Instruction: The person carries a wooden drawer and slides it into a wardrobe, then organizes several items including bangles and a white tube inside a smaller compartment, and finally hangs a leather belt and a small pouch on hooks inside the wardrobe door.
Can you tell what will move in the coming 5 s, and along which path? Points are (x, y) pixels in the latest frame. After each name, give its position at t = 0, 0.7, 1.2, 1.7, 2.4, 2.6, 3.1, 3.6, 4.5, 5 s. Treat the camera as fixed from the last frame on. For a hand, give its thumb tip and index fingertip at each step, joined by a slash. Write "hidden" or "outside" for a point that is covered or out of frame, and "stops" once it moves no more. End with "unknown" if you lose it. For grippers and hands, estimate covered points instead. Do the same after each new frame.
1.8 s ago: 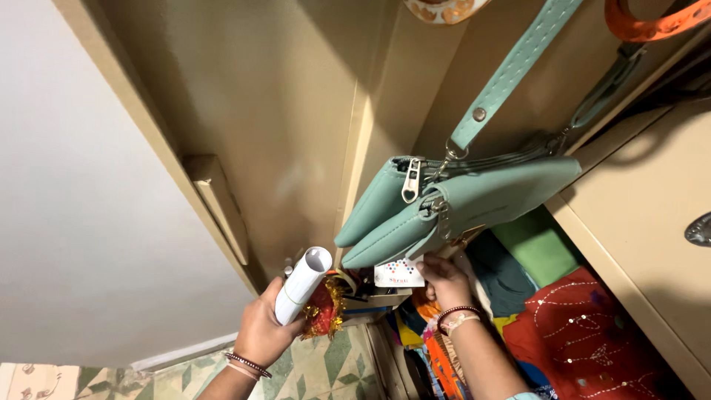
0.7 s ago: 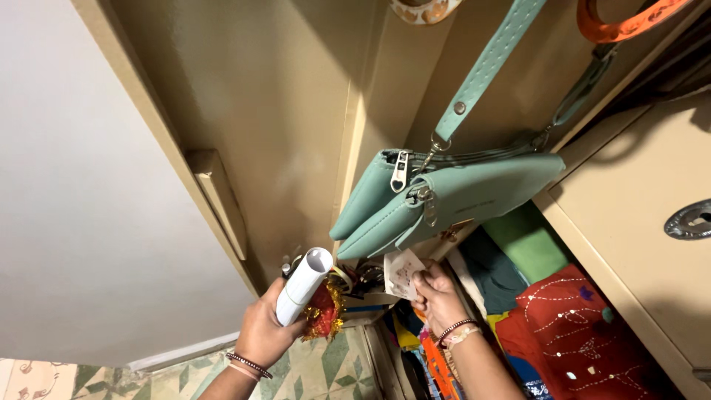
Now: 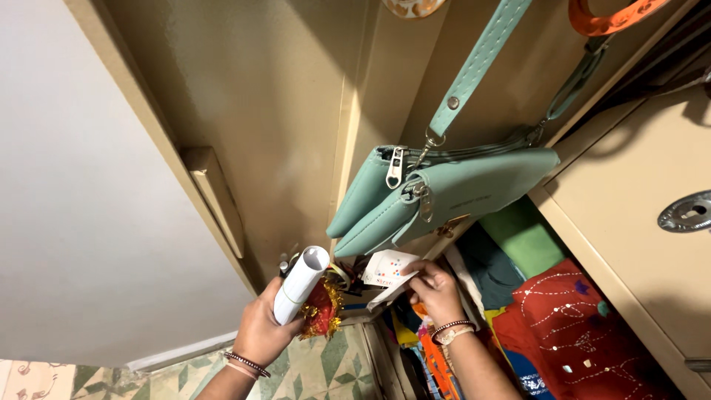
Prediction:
rolled white paper tube: (300, 284) (297, 288) (292, 291) (292, 293) (294, 291) (297, 291) (298, 294) (299, 297) (368, 281) (334, 287)
red cloth with gold fringe: (320, 308) (317, 309) (314, 312) (314, 314) (317, 313) (319, 313) (317, 317) (320, 321) (375, 312) (381, 276)
white bindi cards: (391, 273) (410, 262) (387, 263) hidden hidden hidden hidden hidden hidden hidden
left hand: (302, 320)/(292, 287) (298, 323)/(289, 290) (293, 326)/(280, 296) (293, 326)/(278, 296) (295, 326)/(282, 292) (298, 325)/(283, 293) (296, 327)/(284, 300) (298, 331)/(286, 299) (359, 312)/(350, 283) (336, 316)/(324, 291)
right hand: (412, 281)/(408, 270) (434, 258)/(435, 242) (399, 260)/(399, 259) (386, 265)/(395, 268) (397, 269)/(396, 266) (401, 263)/(412, 267) (378, 264)/(372, 258) (378, 270)/(363, 263) (387, 296)/(384, 269) (404, 284)/(404, 266)

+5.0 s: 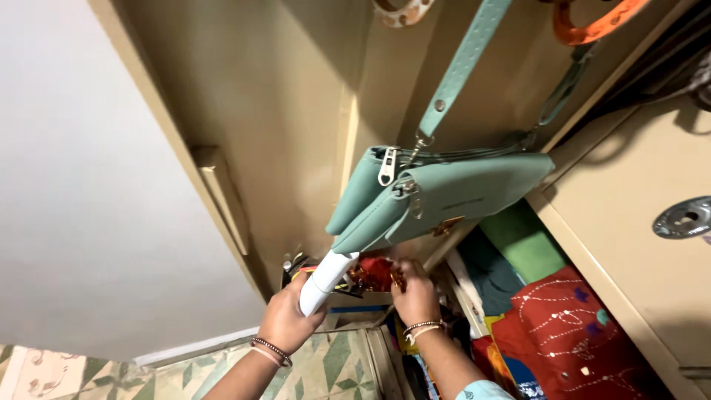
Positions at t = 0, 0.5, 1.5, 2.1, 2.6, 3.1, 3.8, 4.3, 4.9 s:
rolled white paper tube: (325, 280) (330, 289) (395, 257) (397, 268) (392, 271) (403, 267) hidden hidden hidden
red cloth with gold fringe: (374, 273) (377, 277) (379, 294) (379, 294) (379, 294) (379, 294) hidden hidden hidden
left hand: (325, 307)/(315, 283) (323, 324)/(313, 295) (328, 285)/(344, 306) (322, 294)/(337, 312) (336, 304)/(347, 322) (334, 304)/(347, 322) unknown
right hand: (396, 282)/(397, 264) (419, 298)/(399, 272) (372, 272)/(387, 264) (397, 261)/(423, 252) (387, 272)/(399, 270) (404, 272)/(426, 278) unknown

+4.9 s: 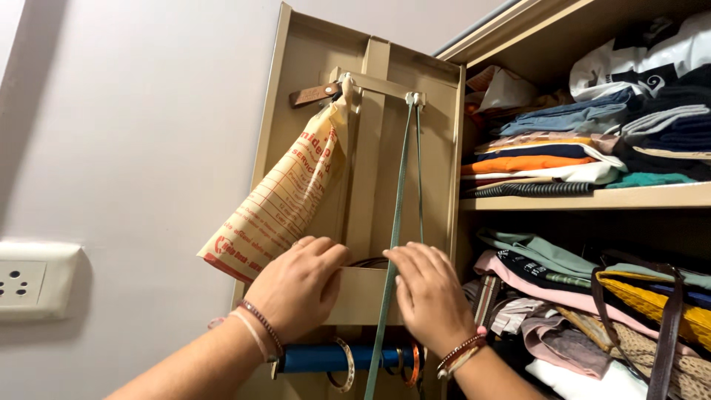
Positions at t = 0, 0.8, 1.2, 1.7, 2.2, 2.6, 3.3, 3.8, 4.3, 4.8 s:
dark brown leather belt: (370, 262) (367, 257) (366, 254) (389, 249) (374, 235) (375, 218) (378, 214) (385, 216) (385, 223) (376, 246)
left hand: (338, 275)/(341, 266) (365, 274)/(330, 269) (361, 271)/(331, 266) (365, 263)/(340, 256) (350, 247)/(332, 249) (352, 198)/(339, 212) (350, 199)/(346, 204) (347, 239)/(358, 183) (359, 224)/(356, 189) (345, 247)/(335, 241)
right hand: (400, 276)/(392, 251) (366, 269)/(359, 249) (377, 274)/(376, 254) (385, 240)/(382, 254) (394, 245)/(386, 242) (404, 227)/(395, 221) (416, 215)/(411, 218) (410, 225)/(420, 231) (406, 234)/(412, 232) (405, 254)/(405, 242)

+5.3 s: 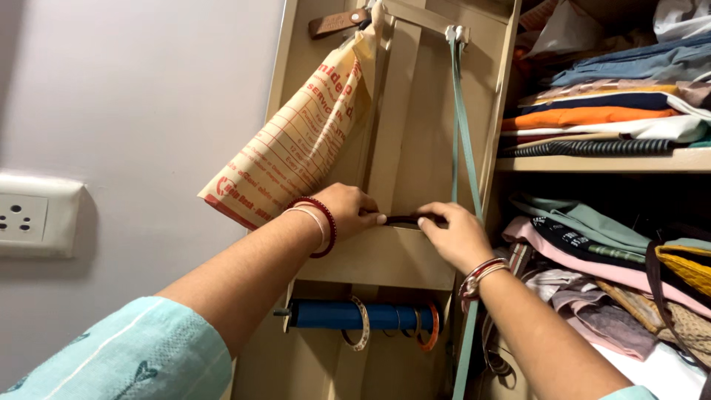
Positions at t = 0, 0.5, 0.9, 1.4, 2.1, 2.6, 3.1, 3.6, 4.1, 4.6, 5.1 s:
dark brown leather belt: (404, 220) (410, 219) (386, 236) stops
cream cloth pouch with red print: (294, 142) (294, 142) (294, 142) (294, 142) (294, 142) (294, 142) (294, 142) (280, 134) (313, 158) (349, 153) (355, 144)
mint green handbag with strap: (467, 339) (467, 339) (375, 326) (376, 339) (352, 317) (378, 191) (363, 265) (396, 264) stops
left hand: (384, 221)/(373, 215) (409, 220)/(397, 214) (408, 230)/(400, 190) (397, 232)/(402, 179) (371, 225)/(372, 185) (375, 230)/(369, 178) (366, 173)/(357, 169) (277, 137)/(265, 109) (302, 107)/(290, 123) (360, 96)/(332, 82) (339, 54)/(326, 47)
right hand: (421, 222)/(419, 212) (447, 239)/(441, 215) (449, 273)/(443, 274) (434, 317)/(427, 298) (439, 252)/(446, 230) (397, 176)/(412, 161) (375, 146)/(409, 120) (297, 168)/(322, 140) (347, 119)/(346, 119) (377, 83)/(406, 25) (350, 22)/(376, 10)

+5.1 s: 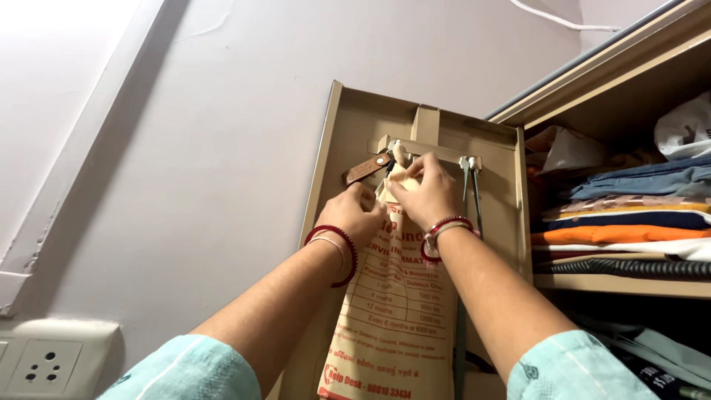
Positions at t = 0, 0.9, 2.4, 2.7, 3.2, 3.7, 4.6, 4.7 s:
cream cloth pouch with red print: (398, 283) (418, 264) (419, 257) (410, 264) (423, 289) (441, 326) outside outside
key with brown leather keychain: (372, 166) (376, 164) (386, 154) (387, 150) (395, 178) (408, 200) outside outside
left hand: (383, 208)/(371, 201) (400, 234)/(388, 206) (388, 250)/(390, 212) (379, 251)/(387, 217) (395, 273)/(390, 250) (417, 207)/(397, 214) outside outside
right hand: (390, 184)/(410, 174) (402, 149)/(402, 146) (400, 136)/(411, 137) (408, 142)/(416, 146) (420, 171)/(426, 175) (421, 192)/(429, 195) outside outside

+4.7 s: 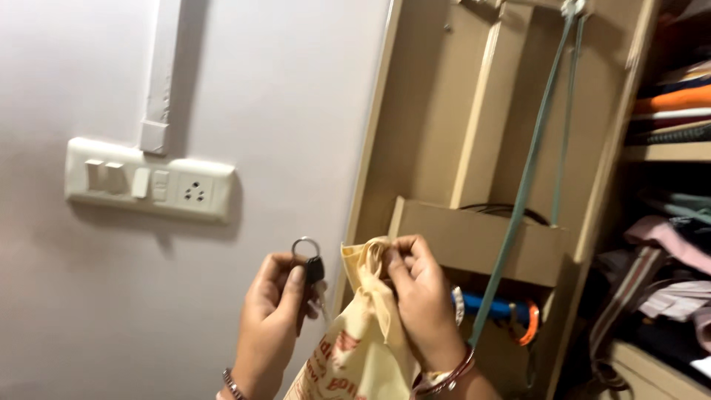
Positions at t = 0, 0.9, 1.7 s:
cream cloth pouch with red print: (358, 344) outside outside
key with brown leather keychain: (313, 269) outside outside
left hand: (304, 274)/(310, 269) outside outside
right hand: (391, 250)/(384, 251) outside outside

